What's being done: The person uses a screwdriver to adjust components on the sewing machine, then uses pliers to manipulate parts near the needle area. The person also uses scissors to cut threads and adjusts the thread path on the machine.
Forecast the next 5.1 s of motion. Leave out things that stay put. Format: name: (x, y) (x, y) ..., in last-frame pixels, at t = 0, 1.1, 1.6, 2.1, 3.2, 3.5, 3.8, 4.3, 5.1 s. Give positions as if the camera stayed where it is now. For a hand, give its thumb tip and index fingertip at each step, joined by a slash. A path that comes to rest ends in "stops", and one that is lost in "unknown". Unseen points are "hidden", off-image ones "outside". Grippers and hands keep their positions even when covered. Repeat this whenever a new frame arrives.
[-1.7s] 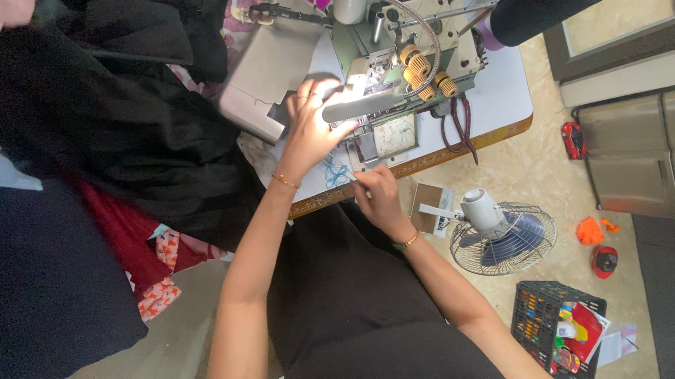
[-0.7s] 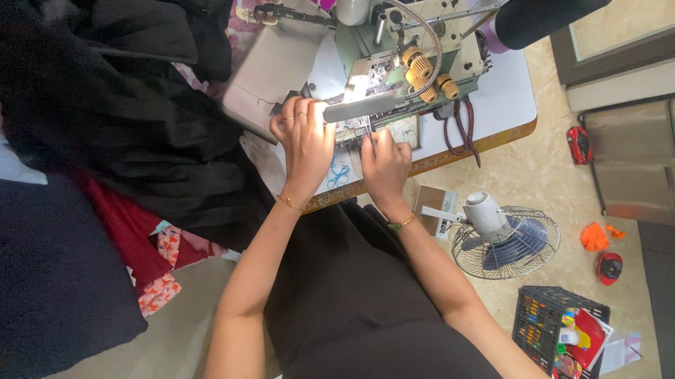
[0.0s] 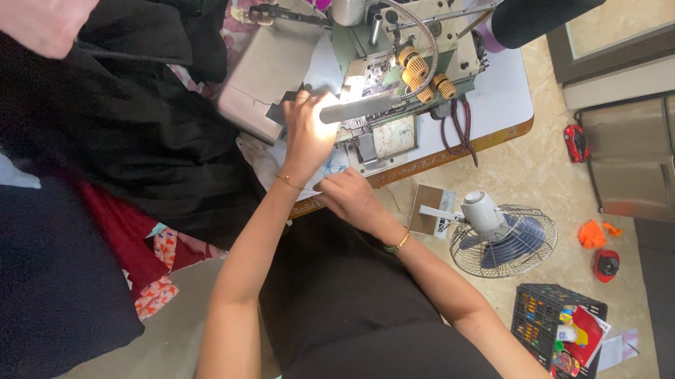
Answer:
metal tweezers: hidden (494, 107) (488, 100) hidden hidden hidden hidden hidden (477, 105)
left hand: (336, 118)/(328, 98) (335, 103)/(331, 98) (326, 106)/(328, 96) (315, 112)/(320, 102) (311, 105)/(312, 93) (316, 104)/(314, 92) (324, 103)/(320, 88) (310, 110)/(312, 100) (304, 115)/(301, 118)
right hand: (318, 199)/(321, 192) (493, 118)/(492, 119) (489, 113)/(496, 107) (489, 63)/(479, 62) (485, 53)/(480, 56) (489, 55)/(479, 48) (488, 57)/(480, 50) (486, 59)/(466, 46) (450, 113)/(457, 112)

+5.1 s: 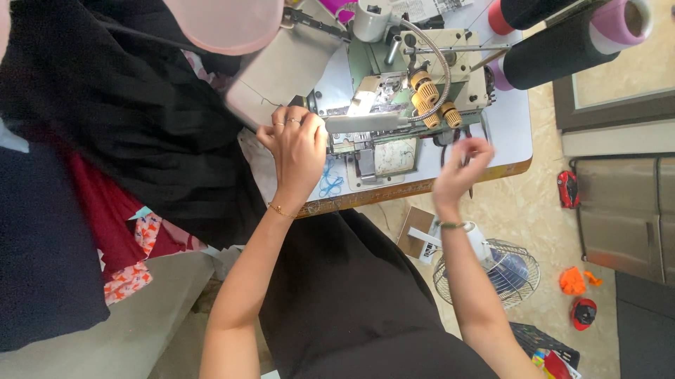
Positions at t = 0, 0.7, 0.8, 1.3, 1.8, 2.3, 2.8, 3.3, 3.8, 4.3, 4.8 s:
left hand: (322, 127)/(319, 129) (323, 132)/(315, 131) (327, 128)/(319, 118) (341, 127)/(341, 121) (344, 126)/(349, 111) (355, 110)/(350, 100) (348, 113)/(347, 106) (352, 118)/(350, 110) (350, 119)/(350, 117) (351, 121)/(353, 105) (346, 115)/(352, 100)
right hand: (460, 142)/(466, 143) (344, 154)/(347, 154) (339, 166)/(342, 165) (329, 187)/(333, 180) (309, 224)/(309, 214) (324, 212)/(323, 206) (499, 94)/(493, 88) (499, 71)/(490, 84) (495, 55)/(488, 68) (496, 54)/(489, 65) (504, 52)/(485, 58)

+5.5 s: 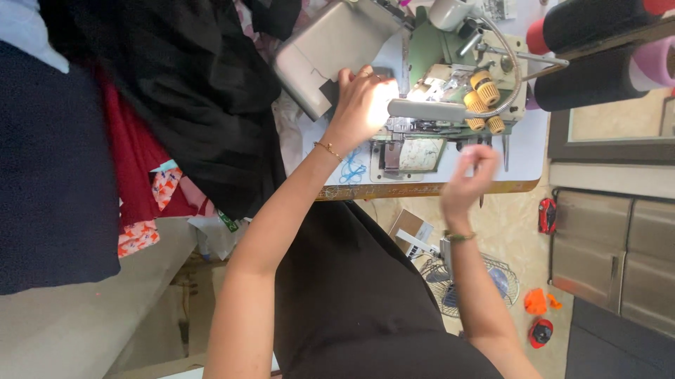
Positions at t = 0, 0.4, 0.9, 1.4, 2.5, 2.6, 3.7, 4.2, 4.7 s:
left hand: (392, 101)/(395, 88) (379, 101)/(380, 102) (372, 103)/(372, 105) (378, 101)/(380, 100) (372, 97)/(369, 96) (372, 103)/(377, 95) (361, 97)/(361, 101) (375, 114)/(373, 99) (380, 110)/(384, 103)
right hand: (471, 150)/(469, 151) (396, 141)/(398, 134) (546, 103)/(550, 98) (518, 83)/(509, 93) (519, 107)/(509, 108) (516, 114)/(511, 113) (381, 146)/(386, 138) (387, 143)/(394, 140) (393, 154)/(397, 148)

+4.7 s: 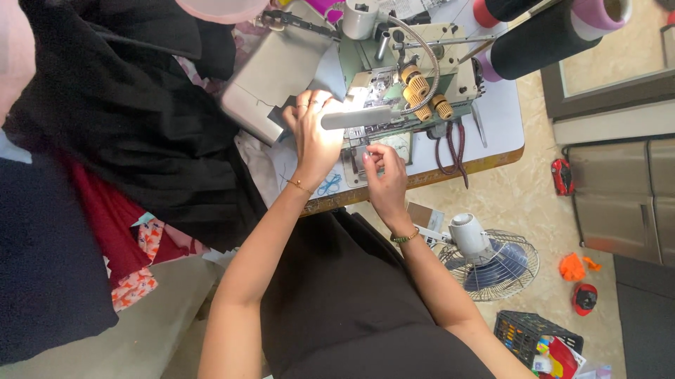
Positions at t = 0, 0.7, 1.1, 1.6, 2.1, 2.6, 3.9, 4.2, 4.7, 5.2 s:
left hand: (340, 118)/(342, 110) (351, 123)/(341, 110) (345, 120)/(342, 106) (339, 123)/(338, 104) (342, 120)/(340, 104) (352, 124)/(348, 119) (340, 119)/(342, 109) (339, 119)/(343, 109) (357, 128)/(344, 111) (352, 123)/(351, 110)
right hand: (366, 156)/(368, 149) (363, 159)/(365, 151) (362, 160)/(365, 151) (362, 160)/(364, 151) (360, 161)/(362, 151) (359, 162)/(361, 152) (378, 138)/(378, 136) (372, 138)/(373, 142) (359, 172)/(350, 177) (373, 177)/(379, 189)

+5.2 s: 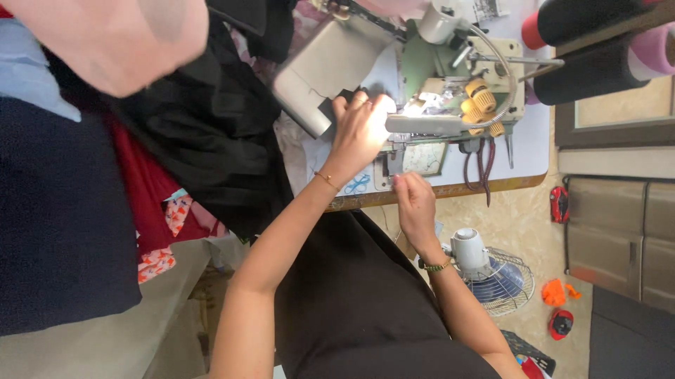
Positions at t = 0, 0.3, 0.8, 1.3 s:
right hand: (397, 177)/(400, 190) (400, 174)/(404, 169) (417, 173)/(417, 171) (463, 159)/(466, 155)

